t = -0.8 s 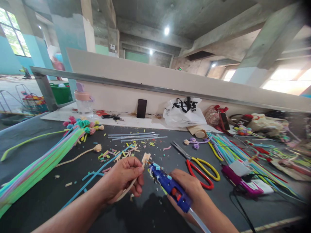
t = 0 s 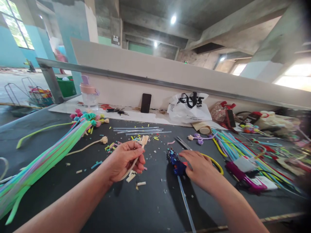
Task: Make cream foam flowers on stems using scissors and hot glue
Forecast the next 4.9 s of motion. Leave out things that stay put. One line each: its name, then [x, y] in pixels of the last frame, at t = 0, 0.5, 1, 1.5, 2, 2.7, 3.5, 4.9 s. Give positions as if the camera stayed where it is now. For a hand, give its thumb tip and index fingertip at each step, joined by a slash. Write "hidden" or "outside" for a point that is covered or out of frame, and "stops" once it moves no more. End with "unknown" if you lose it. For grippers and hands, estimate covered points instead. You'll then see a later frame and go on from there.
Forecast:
blue hot glue gun: [177, 165] [174, 155] stops
cream foam flower on a stem: [138, 156] [144, 164] [149, 176] [149, 185] [149, 185] [150, 186] [151, 184] [155, 173]
short cream foam piece: [141, 184] [143, 187] [167, 167] [162, 176] hidden hidden hidden hidden
left hand: [146, 149]/[141, 152] [151, 158]/[147, 161] [156, 175]/[152, 176] [156, 184]/[153, 184] [156, 186]/[152, 184] [156, 187]/[153, 187] [156, 184]/[153, 183] [161, 173]/[155, 177]
right hand: [191, 167]/[178, 157] [151, 185]/[148, 188] [178, 169]/[170, 172] [174, 176]/[164, 181] [171, 175]/[164, 183] [172, 177]/[165, 186] [173, 170]/[165, 173] [158, 166]/[155, 169]

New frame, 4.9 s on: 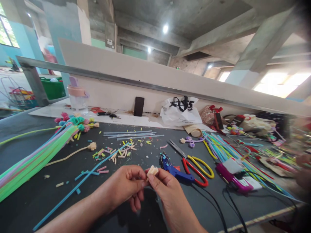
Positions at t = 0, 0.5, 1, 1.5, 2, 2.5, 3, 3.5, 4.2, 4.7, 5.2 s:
cream foam flower on a stem: [145, 181] [142, 182] [143, 188] [144, 191] [143, 190] [145, 187] [144, 186] [147, 182] [149, 180] [149, 181] [149, 183]
left hand: [151, 180]/[145, 185] [151, 179]/[145, 183] [148, 182]/[146, 190] [149, 186]/[147, 193] [150, 184]/[145, 190] [150, 185]/[146, 189] [149, 184]/[144, 187] [152, 187]/[148, 177] [149, 181]/[151, 191] [148, 182]/[151, 191] [150, 179]/[149, 185]
right hand: [147, 173]/[145, 177] [148, 176]/[144, 176] [162, 173]/[157, 163] [153, 182]/[156, 180] [151, 181]/[152, 179] [156, 179]/[154, 176] [153, 177]/[157, 179] [154, 177]/[156, 176] [154, 176]/[155, 176] [155, 179]/[156, 176] [159, 175]/[159, 172]

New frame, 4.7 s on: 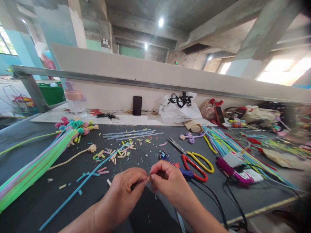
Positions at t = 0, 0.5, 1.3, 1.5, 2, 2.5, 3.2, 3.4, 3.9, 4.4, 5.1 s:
cream foam flower on a stem: [146, 179] [147, 181] [146, 175] [149, 177] [154, 180] [157, 176] [150, 184] [150, 184] [153, 181] [162, 169] [162, 169]
left hand: [145, 181]/[148, 189] [147, 177]/[147, 183] [148, 173]/[144, 181] [151, 178]/[148, 186] [154, 190]/[151, 195] [140, 163]/[139, 163] [144, 187]/[146, 180] [146, 185]/[147, 180] [145, 187]/[148, 160] [134, 157]/[134, 151] [132, 152]/[127, 163]
right hand: [152, 178]/[153, 174] [156, 173]/[156, 170] [147, 172]/[150, 177] [151, 169]/[155, 175] [153, 169]/[159, 175] [154, 169]/[156, 177] [147, 178]/[148, 182] [146, 177]/[148, 183] [147, 174]/[149, 181] [157, 164]/[156, 166] [158, 166]/[159, 169]

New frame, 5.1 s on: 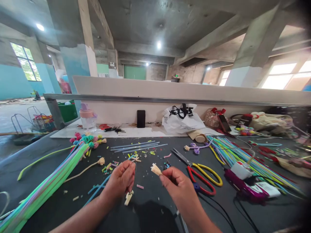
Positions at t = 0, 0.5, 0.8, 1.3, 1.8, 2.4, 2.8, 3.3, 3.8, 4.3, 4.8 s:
cream foam flower on a stem: [165, 180] [172, 179] [163, 182] [153, 191] [152, 192] [152, 192] [154, 190] [152, 192] [154, 191] [141, 186] [129, 182]
left hand: [136, 163]/[133, 175] [133, 163]/[134, 170] [139, 173]/[139, 180] [146, 187]/[146, 175] [147, 186]/[147, 182] [145, 179]/[144, 181] [145, 180]/[147, 175] [143, 177]/[144, 178] [150, 185]/[151, 193] [142, 175]/[141, 176] [136, 168]/[137, 173]
right hand: [160, 177]/[162, 180] [168, 169]/[170, 178] [161, 174]/[163, 185] [149, 183]/[154, 192] [147, 185]/[152, 191] [148, 184]/[153, 192] [152, 181]/[154, 189] [149, 183]/[154, 194] [151, 184]/[156, 189] [139, 197]/[145, 204] [182, 180]/[175, 171]

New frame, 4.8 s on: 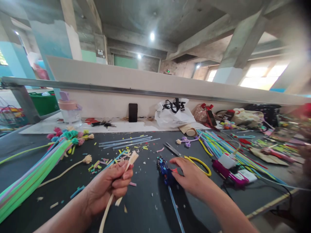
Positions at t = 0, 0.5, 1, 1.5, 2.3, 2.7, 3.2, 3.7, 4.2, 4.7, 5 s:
blue hot glue gun: [166, 173] [166, 172] [171, 176] [158, 184] [157, 184] [161, 183] [162, 172] [153, 179] [147, 171] stops
cream foam flower on a stem: [120, 181] [121, 182] [116, 187] [119, 186] [120, 187] [119, 186] [108, 180] [104, 176] [106, 176] [113, 184] [114, 194]
short cream foam piece: hidden hidden hidden hidden hidden hidden [118, 194] [118, 194] [128, 187] [138, 180] [147, 176]
left hand: [129, 165]/[129, 170] [130, 165]/[128, 171] [130, 165]/[129, 170] [133, 164]/[131, 171] [133, 165]/[131, 172] [132, 164]/[130, 171] [122, 157]/[120, 161] [116, 154]/[114, 158] [116, 154]/[116, 158] [128, 163]/[126, 169] [135, 175]/[132, 182]
right hand: [176, 173]/[169, 164] [180, 178]/[168, 165] [166, 179]/[165, 175] [163, 188]/[161, 183] [165, 188]/[166, 191] [163, 183]/[166, 186] [171, 177]/[168, 174] [169, 176]/[157, 164] [124, 185]/[120, 191] [140, 180]/[141, 186] [153, 177]/[151, 181]

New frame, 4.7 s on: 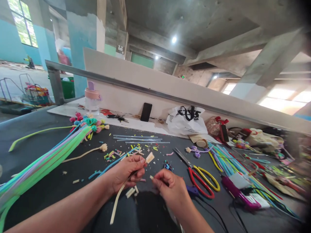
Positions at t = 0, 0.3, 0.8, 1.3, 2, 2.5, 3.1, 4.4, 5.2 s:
cream foam flower on a stem: [131, 176] [132, 186] [132, 189] [131, 190] [131, 191] [130, 193] [130, 192] [132, 191] [136, 186]
short cream foam piece: [152, 178] [162, 177] [160, 182] [158, 182] hidden hidden hidden hidden hidden
left hand: [146, 161]/[144, 165] [152, 173]/[148, 179] [154, 178]/[147, 181] [154, 178]/[147, 182] [154, 181]/[149, 184] [153, 184]/[149, 187] [154, 183]/[149, 187] [155, 180]/[150, 183] [155, 175]/[148, 179]
right hand: [154, 179]/[154, 185] [168, 179]/[165, 183] [166, 181]/[163, 186] [167, 181]/[161, 185] [164, 184]/[161, 187] [164, 183]/[160, 187] [163, 182]/[161, 185] [157, 180]/[158, 176] [169, 172]/[165, 176]

